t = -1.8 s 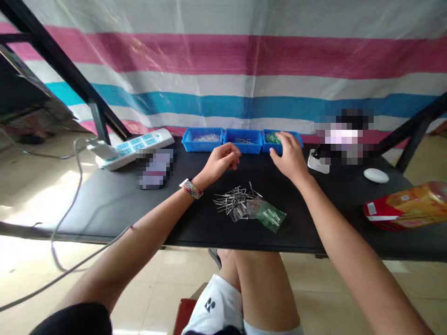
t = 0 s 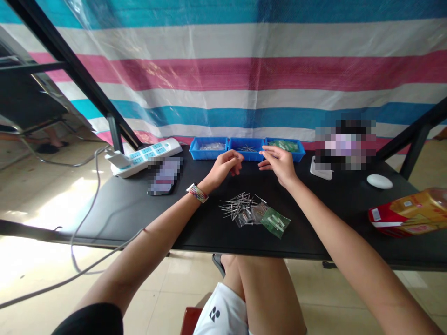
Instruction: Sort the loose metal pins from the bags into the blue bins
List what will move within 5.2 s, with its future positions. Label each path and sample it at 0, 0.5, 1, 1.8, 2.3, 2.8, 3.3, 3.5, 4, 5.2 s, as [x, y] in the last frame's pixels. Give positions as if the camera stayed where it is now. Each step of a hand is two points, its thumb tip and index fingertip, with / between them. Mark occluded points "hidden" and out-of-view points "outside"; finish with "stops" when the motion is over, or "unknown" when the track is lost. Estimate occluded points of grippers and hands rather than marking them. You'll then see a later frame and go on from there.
green plastic bag: [275, 222] [275, 222] [275, 222] [275, 222] [275, 222] [275, 222] [275, 222] [273, 220] [291, 218] [248, 166]
metal pin: [261, 198] [259, 196] [252, 171] [250, 163] [251, 164] [253, 161] hidden hidden hidden hidden
left hand: [242, 160]/[242, 160] [244, 164]/[243, 165] [253, 170]/[246, 176] [248, 165]/[243, 168] [248, 166]/[243, 169] [246, 165]/[243, 166] [243, 165]/[243, 165] [243, 165]/[243, 166] [243, 166]/[244, 167] [248, 160]/[246, 172]
right hand: [260, 151]/[262, 150] [263, 199]/[262, 199] [250, 175]/[253, 175] [252, 161]/[254, 164] [253, 164]/[255, 162] [256, 160]/[260, 160] [262, 193]/[268, 189] [277, 221]/[281, 212] [294, 217]/[290, 212] [249, 168]/[248, 168]

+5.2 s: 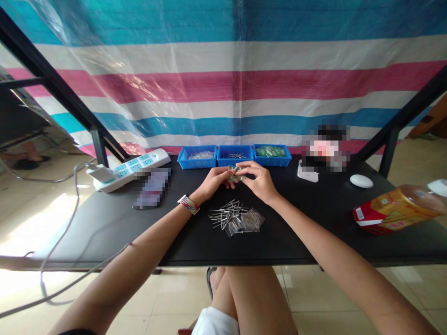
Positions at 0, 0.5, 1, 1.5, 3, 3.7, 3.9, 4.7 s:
green plastic bag: [236, 174] [240, 174] [272, 152] hidden hidden hidden hidden hidden
small clear plastic bag: [251, 219] [251, 219] [251, 219] [250, 219] [203, 157] hidden hidden hidden
small clear plastic bag: hidden hidden hidden [253, 223] [253, 220] [256, 196] [245, 179] [234, 177]
left hand: [235, 169]/[235, 180] [240, 173]/[236, 177] [234, 171]/[234, 173] [234, 173]/[234, 174] [210, 152]/[205, 153] [212, 156]/[214, 158] [237, 172]/[236, 175] [237, 172]/[237, 172]
right hand: [237, 176]/[236, 177] [241, 169]/[246, 169] [272, 159]/[274, 154] [244, 216]/[250, 207] [249, 217]/[245, 205] [252, 196]/[257, 189] [243, 178]/[250, 173] [241, 179]/[239, 180]

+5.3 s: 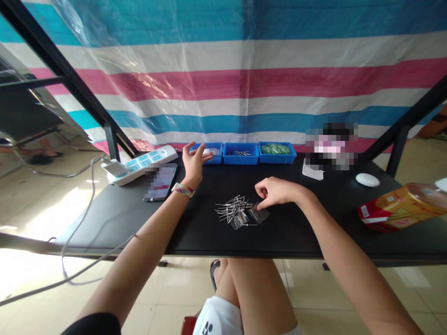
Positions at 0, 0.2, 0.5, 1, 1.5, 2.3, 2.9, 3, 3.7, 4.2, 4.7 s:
small clear plastic bag: [258, 214] [267, 201] [267, 196] [245, 172] [237, 158] [210, 153] hidden hidden hidden hidden hidden
small clear plastic bag: [239, 220] [239, 220] [239, 220] [239, 220] [239, 220] [239, 220] [242, 214] [241, 214] [240, 185] [241, 174] [239, 165]
left hand: [205, 146]/[197, 144] [207, 151]/[203, 146] [209, 153]/[208, 151] [236, 159]/[235, 180] [237, 161]/[233, 161] [205, 149]/[201, 146] [209, 151]/[205, 149] [209, 151]/[206, 149] [214, 152]/[213, 153] [244, 168]/[237, 168] [239, 163]/[235, 167]
right hand: [259, 212]/[267, 199] [268, 200]/[267, 194] [269, 199]/[267, 194] [250, 172]/[250, 175] [248, 175]/[239, 172] [244, 228]/[241, 219] [239, 220]/[242, 215] [238, 215]/[243, 216] [241, 181]/[245, 184] [243, 171]/[246, 171] [248, 172]/[244, 164]

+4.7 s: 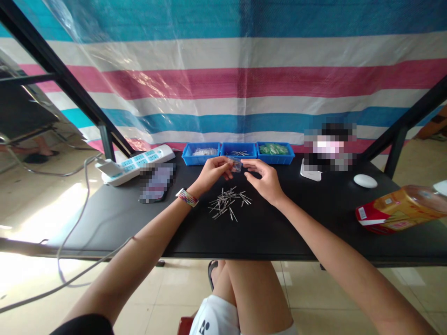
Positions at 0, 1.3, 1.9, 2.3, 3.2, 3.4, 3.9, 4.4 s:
metal pin: hidden [241, 171] [240, 154] hidden hidden hidden hidden hidden
metal pin: hidden hidden hidden [234, 187] [239, 175] [239, 173] [237, 168] hidden
left hand: [236, 163]/[232, 168] [241, 169]/[234, 177] [230, 161]/[228, 162] [228, 163]/[227, 165] [239, 172]/[234, 180] [239, 173]/[233, 177] [230, 163]/[230, 166] [226, 160]/[226, 163]
right hand: [245, 173]/[241, 165] [244, 172]/[247, 173] [247, 163]/[248, 157] [239, 185]/[237, 184] [241, 178]/[243, 177] [241, 177]/[244, 175] [243, 170]/[246, 168] [238, 194]/[239, 191]

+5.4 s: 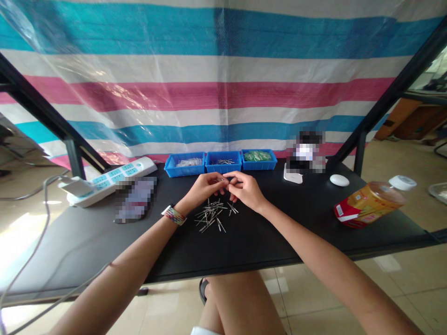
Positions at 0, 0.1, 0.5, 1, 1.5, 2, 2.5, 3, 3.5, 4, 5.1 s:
metal pin: hidden hidden hidden hidden hidden hidden [219, 202] [226, 199] [226, 180] [224, 180] hidden
left hand: [230, 183]/[226, 186] [230, 182]/[226, 182] [229, 178]/[225, 178] [224, 175]/[222, 181] [225, 179]/[221, 181] [210, 169]/[210, 171] [209, 169]/[210, 172] [213, 172]/[215, 176] [225, 179]/[220, 189] [222, 177]/[218, 187] [208, 172]/[207, 170]
right hand: [227, 187]/[222, 179] [227, 185]/[224, 179] [225, 184]/[223, 175] [227, 182]/[232, 180] [230, 180]/[234, 179] [230, 176]/[232, 172] [225, 200]/[217, 200] [231, 198]/[229, 198] [227, 181]/[231, 180] [225, 182]/[231, 180] [229, 188]/[226, 187]

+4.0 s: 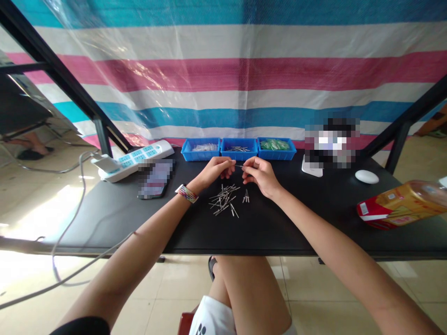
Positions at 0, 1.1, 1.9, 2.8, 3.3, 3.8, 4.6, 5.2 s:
metal pin: [248, 195] [248, 195] [249, 192] [243, 168] [242, 167] [242, 167] hidden hidden
metal pin: hidden hidden [248, 196] [248, 196] [248, 196] [248, 196] [247, 196] [245, 185]
left hand: [237, 163]/[232, 172] [223, 156]/[222, 155] [226, 158]/[225, 157] [242, 169]/[235, 173] [239, 163]/[234, 170] [239, 169]/[233, 170] [228, 157]/[228, 159] [230, 159]/[229, 161]
right hand: [240, 167]/[245, 167] [243, 174]/[240, 173] [257, 195]/[254, 192] [246, 169]/[249, 167] [244, 168]/[250, 167] [245, 169]/[250, 168] [248, 201]/[259, 199] [254, 189]/[255, 187]

